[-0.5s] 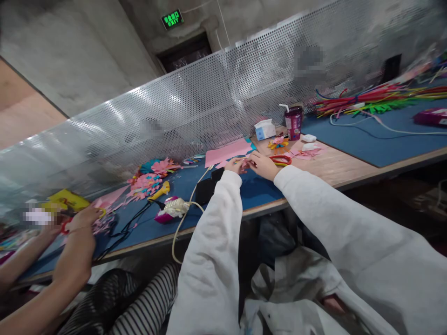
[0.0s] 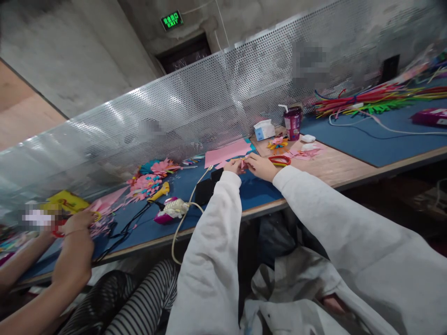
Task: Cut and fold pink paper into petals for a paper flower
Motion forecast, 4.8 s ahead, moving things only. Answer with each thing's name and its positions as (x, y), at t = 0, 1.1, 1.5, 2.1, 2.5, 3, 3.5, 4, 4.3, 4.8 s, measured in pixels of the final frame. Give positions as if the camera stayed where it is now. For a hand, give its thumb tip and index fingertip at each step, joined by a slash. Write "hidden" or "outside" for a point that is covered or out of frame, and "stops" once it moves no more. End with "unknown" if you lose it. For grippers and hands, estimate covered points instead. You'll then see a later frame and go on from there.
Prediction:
left hand: (241, 159)/(242, 160) (244, 158)/(243, 160) (249, 160)/(244, 161) (251, 164)/(245, 163) (252, 163)/(245, 164) (248, 161)/(243, 162) (246, 160)/(245, 161) stops

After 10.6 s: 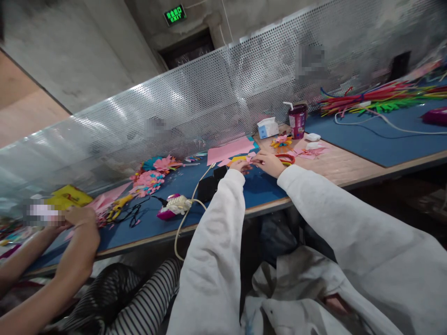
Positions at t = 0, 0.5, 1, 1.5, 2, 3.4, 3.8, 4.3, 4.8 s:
left hand: (249, 162)/(247, 162) (249, 163)/(248, 163) (250, 163)/(250, 164) (250, 163)/(249, 163) (255, 164)/(251, 165) (255, 165)/(254, 167) stops

